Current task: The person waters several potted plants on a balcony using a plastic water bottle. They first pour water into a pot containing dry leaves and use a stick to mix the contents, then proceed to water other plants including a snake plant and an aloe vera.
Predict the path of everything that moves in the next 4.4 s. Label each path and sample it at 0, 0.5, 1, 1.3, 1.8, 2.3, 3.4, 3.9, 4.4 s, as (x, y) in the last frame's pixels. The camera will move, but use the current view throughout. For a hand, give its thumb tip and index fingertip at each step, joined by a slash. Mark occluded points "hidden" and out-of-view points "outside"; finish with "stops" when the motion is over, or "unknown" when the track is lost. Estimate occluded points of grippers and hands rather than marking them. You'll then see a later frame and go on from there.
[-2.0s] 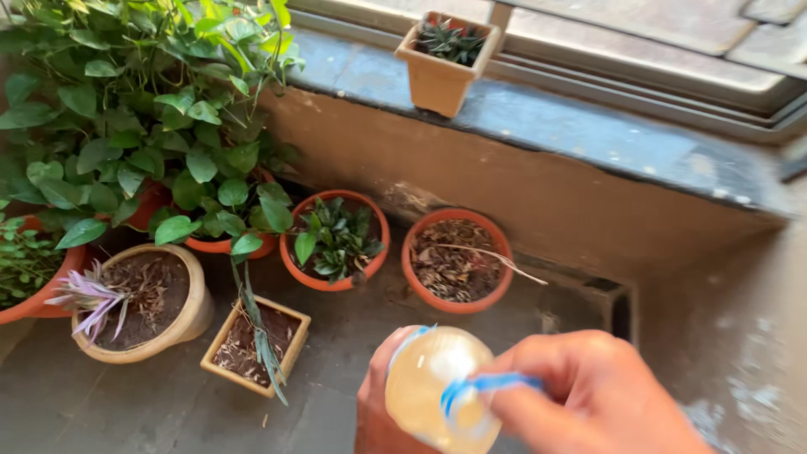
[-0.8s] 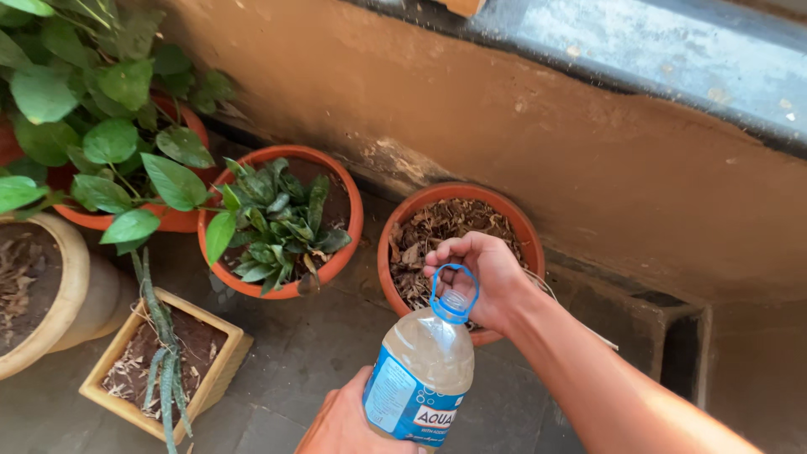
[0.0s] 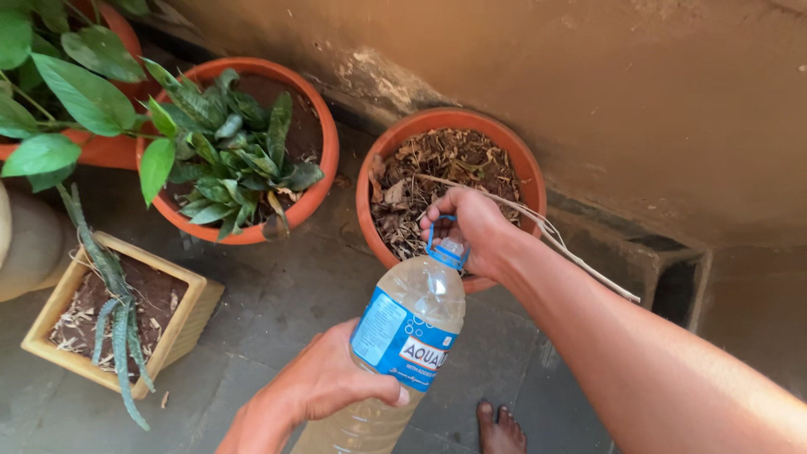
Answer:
clear plastic water bottle with blue label: (401, 347) (408, 347) (413, 361) (404, 351) (410, 346) (417, 324) (408, 324) (403, 342) (399, 347)
left hand: (396, 396)/(395, 355) (399, 403)/(405, 361) (401, 419)/(401, 347) (403, 411)/(392, 339) (415, 404)/(391, 324) (416, 380)/(402, 320) (404, 377)/(407, 336) (398, 391)/(399, 342) (397, 397)/(387, 334)
right hand: (440, 207)/(436, 215) (441, 230)/(436, 235) (463, 200)/(483, 194) (499, 128)/(516, 136) (527, 99)/(552, 96) (489, 139)/(463, 152) (444, 192)/(436, 199) (456, 195)/(451, 198) (494, 138)/(480, 130)

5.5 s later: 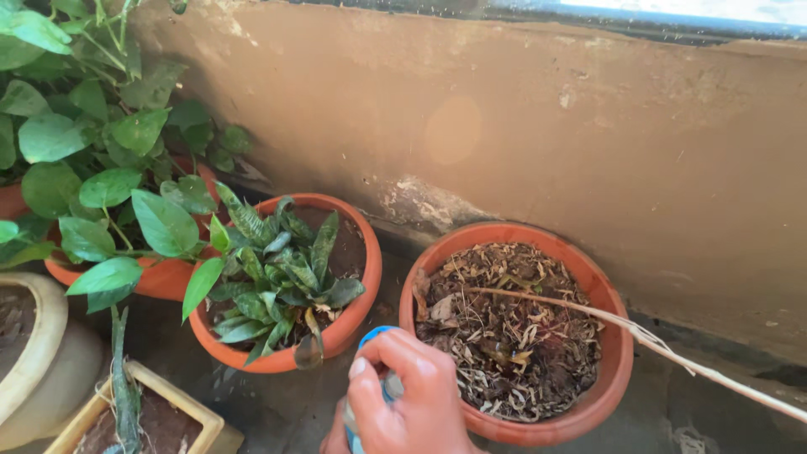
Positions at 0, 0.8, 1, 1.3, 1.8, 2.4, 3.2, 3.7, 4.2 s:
clear plastic water bottle with blue label: (366, 397) (379, 447) outside stops
left hand: (375, 398)/(372, 380) outside/(360, 435) outside (506, 424)/(479, 377) (451, 403)/(431, 358) (460, 383)/(437, 364) (441, 377)/(435, 361) (449, 381)/(438, 368) (456, 379)/(441, 367)
right hand: (361, 359)/(366, 363) (451, 394)/(449, 380) (496, 373)/(494, 357) (506, 363)/(494, 335) (487, 390)/(458, 355) (436, 369)/(417, 311) (488, 381)/(465, 339) (561, 384)/(552, 314) (584, 315)/(584, 288)

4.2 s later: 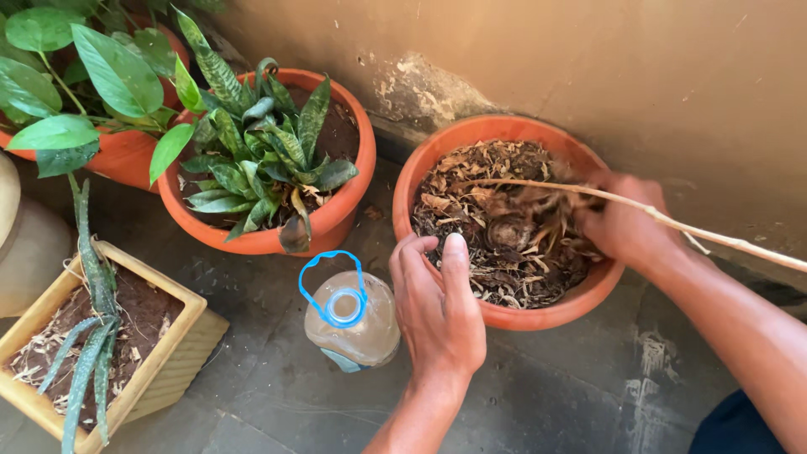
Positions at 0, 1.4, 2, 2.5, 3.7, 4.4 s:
dry leaves and mulch: (504, 224) (508, 209) (517, 214) (510, 222) (504, 225) (502, 219)
left hand: (453, 243)/(434, 241) (472, 226)/(444, 218) (458, 208)/(437, 203) (440, 199)/(435, 207) (449, 204)/(435, 209) (462, 199)/(440, 202)
right hand: (577, 210)/(580, 184) (540, 261)/(532, 248) (531, 285)/(518, 276) (571, 235)/(564, 217) (533, 217)/(518, 184) (545, 194)/(540, 174)

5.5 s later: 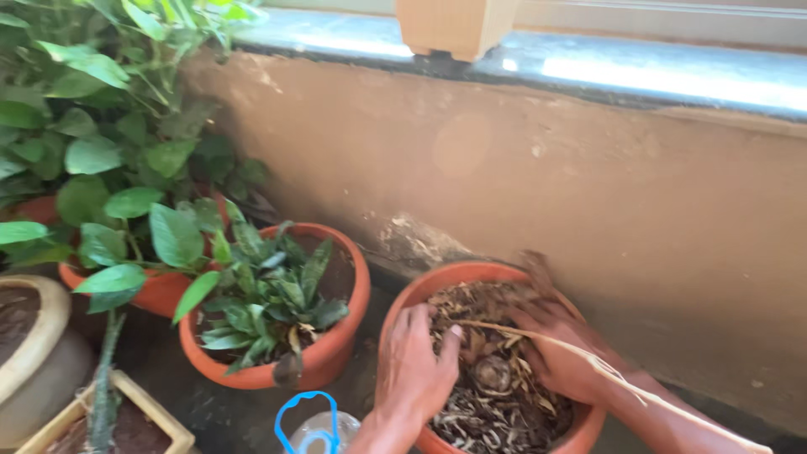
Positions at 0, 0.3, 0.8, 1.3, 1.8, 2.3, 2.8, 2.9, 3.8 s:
dry leaves and mulch: (492, 366) (497, 359) (505, 370) (501, 350) (497, 359) (490, 366) (480, 353) (487, 355) (494, 354)
left hand: (454, 326)/(432, 306) (455, 329)/(439, 306) (468, 339)/(448, 311) (473, 345)/(465, 330) (474, 352)/(479, 333) (460, 339)/(457, 326) (445, 340)/(438, 323) (451, 347)/(441, 330) (464, 360)/(443, 333)
right hand: (523, 345)/(504, 306) (540, 323)/(523, 300) (550, 323)/(534, 292) (537, 317)/(516, 297) (540, 354)/(522, 337) (522, 338)/(516, 322) (504, 310)/(493, 298) (498, 309)/(488, 301) (515, 302)/(491, 282)

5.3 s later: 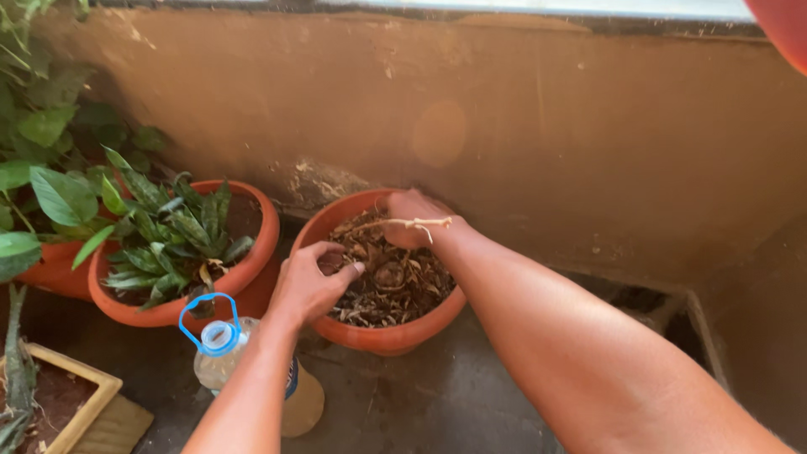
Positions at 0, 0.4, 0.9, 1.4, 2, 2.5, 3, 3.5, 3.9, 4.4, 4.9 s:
left hand: (359, 268)/(339, 251) (360, 272)/(339, 255) (355, 267)/(334, 248) (353, 269)/(331, 252) (358, 280)/(346, 259) (360, 290)/(354, 267) (348, 282)/(334, 262) stops
right hand: (392, 228)/(374, 209) (397, 234)/(379, 218) (396, 230)/(384, 219) (393, 233)/(380, 224) (372, 260)/(368, 239) (384, 255)/(366, 241) (381, 249)/(376, 233) (381, 253)/(375, 235) (382, 249)/(381, 234) (388, 251)/(380, 237) (391, 249)/(389, 235)

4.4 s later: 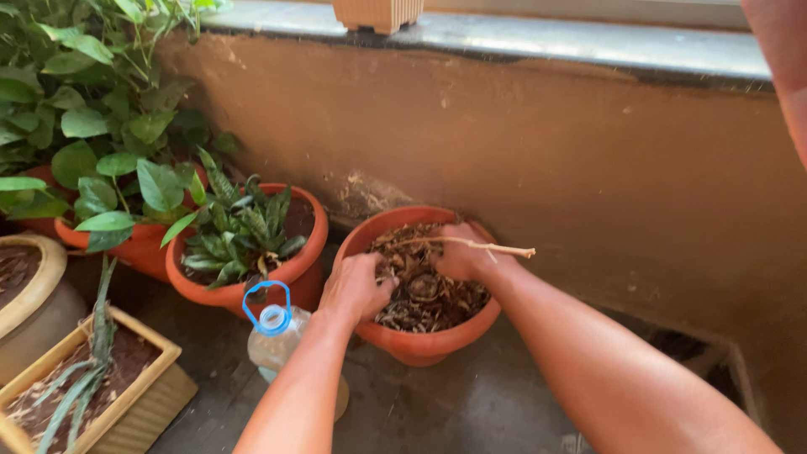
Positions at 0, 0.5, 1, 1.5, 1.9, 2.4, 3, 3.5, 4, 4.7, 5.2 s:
right hand: (434, 259)/(428, 245) (437, 258)/(435, 244) (440, 254)/(437, 239) (437, 257)/(434, 245) (434, 248)/(434, 240) (439, 246)/(436, 236) (442, 248)/(435, 229) (447, 240)/(442, 211) (444, 234)/(440, 225) (447, 251)/(444, 235) (446, 231)/(447, 219)

